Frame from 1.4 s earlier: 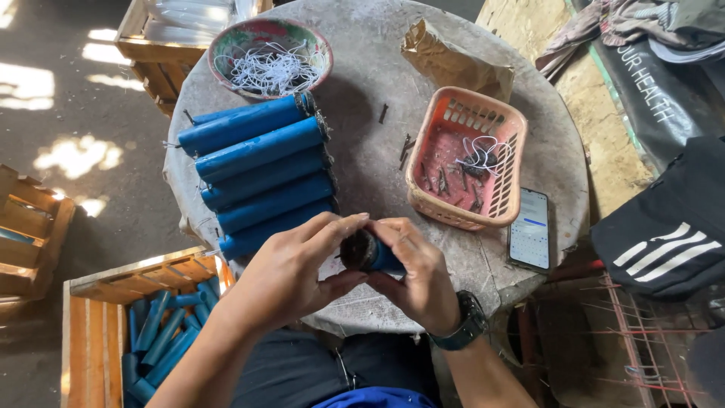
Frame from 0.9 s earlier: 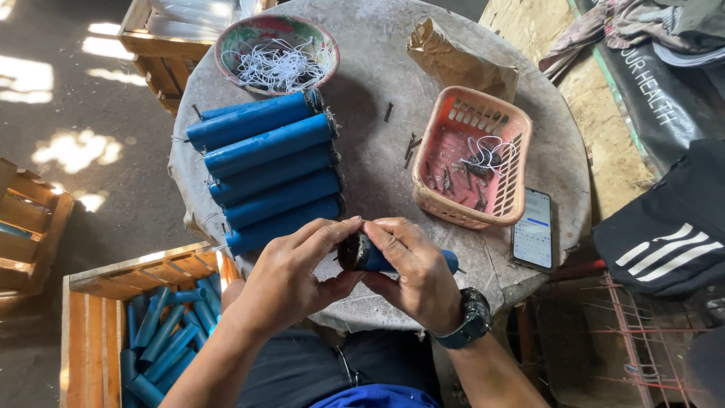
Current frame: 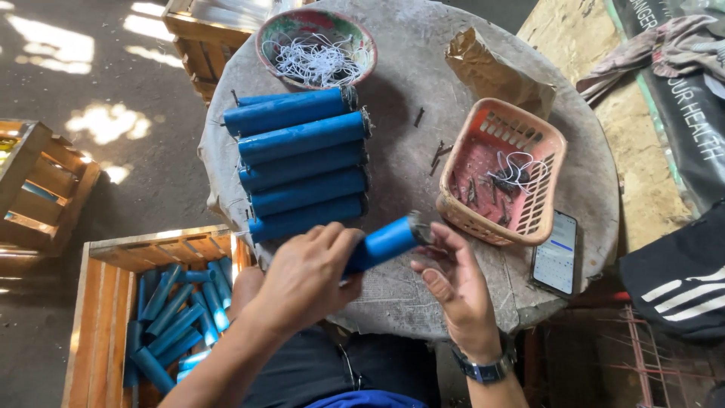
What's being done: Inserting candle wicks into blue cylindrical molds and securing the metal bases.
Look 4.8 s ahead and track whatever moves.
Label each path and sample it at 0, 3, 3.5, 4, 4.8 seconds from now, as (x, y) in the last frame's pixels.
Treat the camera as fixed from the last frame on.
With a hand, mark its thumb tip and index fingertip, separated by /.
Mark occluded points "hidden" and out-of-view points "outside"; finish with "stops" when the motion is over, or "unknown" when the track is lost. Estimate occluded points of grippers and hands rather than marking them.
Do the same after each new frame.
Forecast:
blue cylindrical candle mold with metal base: (374, 249) hidden (315, 244) stops
blue cylindrical candle mold: hidden (204, 317) (115, 245) (197, 196) (409, 264)
left hand: (357, 275)/(358, 239) (204, 305)/(207, 313) (157, 269)/(149, 254) (219, 266)/(230, 244) (410, 290)/(408, 246)

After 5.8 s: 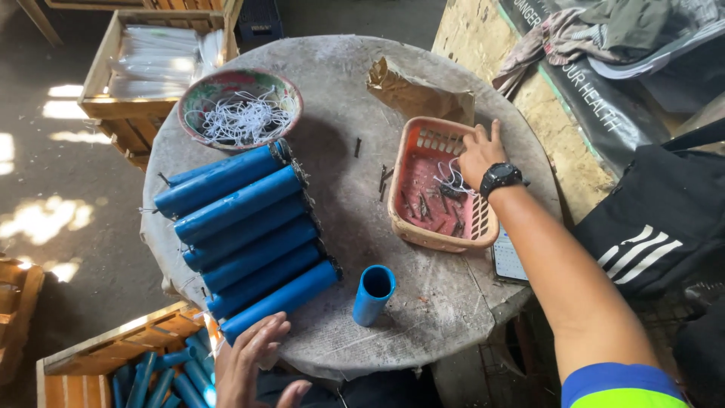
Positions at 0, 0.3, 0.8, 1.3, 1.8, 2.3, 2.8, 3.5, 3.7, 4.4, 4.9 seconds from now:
round metal base with white wick: (453, 190) (455, 187) (469, 161) (446, 215) (403, 233) (352, 158) (307, 125) (365, 177) (369, 198) (401, 257) (395, 258)
left hand: (311, 377)/(277, 320) (298, 375)/(275, 321) (359, 349)/(350, 295) (441, 244)/(442, 183) (409, 257)/(417, 218) (382, 206)/(392, 133) (344, 178)/(344, 106) (381, 240)/(387, 179) (393, 249)/(399, 191) (408, 266)/(409, 229) (394, 287)/(389, 248)
right hand: (466, 164)/(465, 166) (483, 123)/(480, 125) (484, 151)/(477, 153) (465, 214)/(422, 185) (510, 208)/(449, 191) (465, 195)/(441, 185) (409, 262)/(404, 252) (390, 282)/(392, 279) (386, 281)/(390, 281) (382, 321)/(382, 294) (395, 294)/(401, 277)

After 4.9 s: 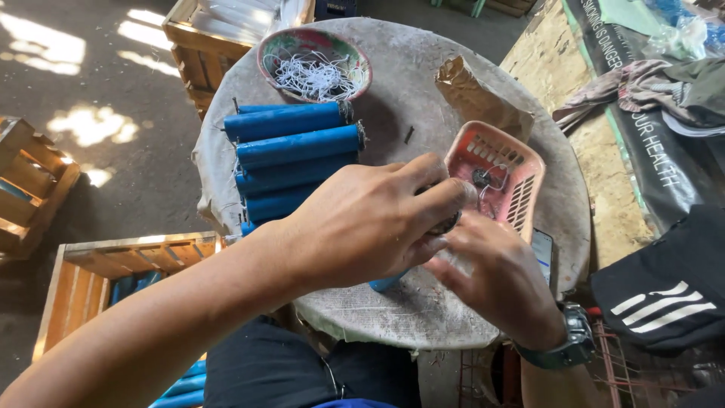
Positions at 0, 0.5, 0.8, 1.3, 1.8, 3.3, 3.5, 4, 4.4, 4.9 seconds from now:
blue cylindrical candle mold: (386, 281) (386, 281) (386, 281) (386, 281) (386, 281) (391, 276) (422, 250) (496, 239) (494, 237) (494, 230)
round metal base with white wick: (444, 221) (446, 200) (453, 203) (451, 206) (423, 221) (423, 246) (488, 220) (510, 203) (556, 214) (553, 227)
left hand: (442, 241)/(453, 200) (463, 241)/(467, 186) (458, 242)/(486, 190) (464, 246)/(478, 183) (423, 251)/(424, 209) (430, 265)/(438, 217) (452, 257)/(452, 179) (472, 282)/(482, 258) (437, 247)/(429, 216) (439, 216)/(434, 209)
right hand: (427, 261)/(436, 247) (467, 230)/(434, 203) (465, 221)/(441, 190) (452, 242)/(467, 245) (422, 263)/(425, 253) (411, 259)/(428, 225) (468, 240)/(492, 218) (518, 216)/(497, 206) (551, 232)/(539, 210) (544, 232)/(538, 219)

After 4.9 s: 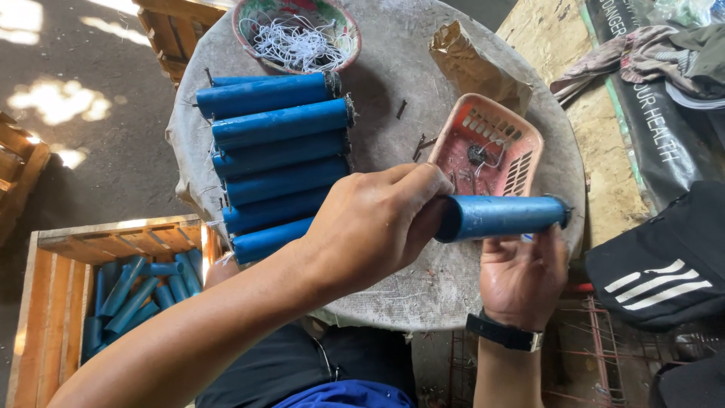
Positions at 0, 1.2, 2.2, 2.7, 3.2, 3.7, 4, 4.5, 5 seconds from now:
blue cylindrical candle mold: (502, 218) (462, 322) (456, 295) (440, 286) (427, 279) (439, 280) (455, 281) (452, 272) (449, 270)
round metal base with white wick: (562, 212) hidden (436, 266) hidden hidden hidden hidden hidden hidden
left hand: (445, 207)/(439, 198) (467, 288)/(466, 285) (475, 207)/(464, 203) (494, 171)/(500, 165) (418, 180)/(436, 175) (426, 269)/(410, 275) (429, 274)/(425, 279) (434, 278)/(429, 284) (427, 273)/(425, 279)
right hand: (553, 218)/(545, 203) (468, 302)/(472, 292) (490, 325)/(483, 329) unknown

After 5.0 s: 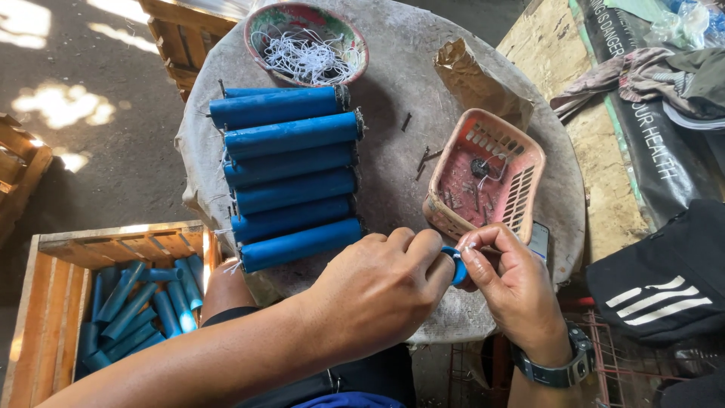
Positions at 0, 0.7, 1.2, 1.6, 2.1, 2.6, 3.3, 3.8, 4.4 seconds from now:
blue cylindrical candle mold: (452, 266) (438, 263) (429, 269) (441, 269) (444, 282) (448, 293) (439, 305) stops
rusty metal nail: hidden (435, 259) (428, 268) (435, 261) (438, 278) (438, 296) (439, 326) stops
left hand: (430, 267)/(428, 273) (424, 273)/(411, 258) (412, 270)/(406, 286) (422, 268)/(411, 291) (424, 290)/(405, 310) (435, 293)/(410, 312) (434, 336)/(422, 338) (427, 338)/(405, 344) (422, 339)/(406, 346)
right hand: (465, 251)/(464, 253) (451, 253)/(448, 255) (438, 281)/(443, 251) (439, 288)/(457, 244) (458, 266)/(454, 269) (454, 284)/(444, 289) (449, 352)/(446, 315) (457, 326)/(452, 323) (445, 347)/(445, 301)

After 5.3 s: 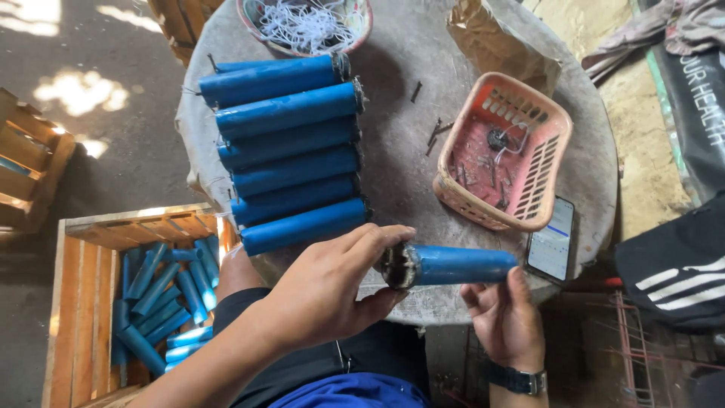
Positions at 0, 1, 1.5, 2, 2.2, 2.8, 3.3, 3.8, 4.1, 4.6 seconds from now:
blue cylindrical candle mold: (459, 265) (408, 274) (404, 284) (393, 280) (391, 280) (384, 258) (393, 271) (396, 269) (401, 274) (437, 286)
round metal base with white wick: (398, 265) (431, 277) (411, 281) (399, 278) (396, 277) (389, 254) (409, 259) (408, 261) (385, 267) (372, 275)
left hand: (394, 295)/(411, 233) (404, 290)/(421, 251) (379, 300)/(377, 276) (365, 282)/(357, 281) (362, 267)/(355, 273) (365, 256)/(348, 257) (371, 252)/(369, 255) (385, 252)/(367, 249) (380, 293)/(416, 240) (367, 292)/(400, 249)
right hand: (516, 269)/(498, 249) (418, 304)/(447, 260) (391, 308)/(414, 257) (379, 309)/(394, 254) (375, 308)/(390, 254) (389, 282)/(388, 224) (390, 288)/(396, 232) (393, 298)/(392, 227) (373, 295)/(381, 239) (374, 309)/(384, 241)

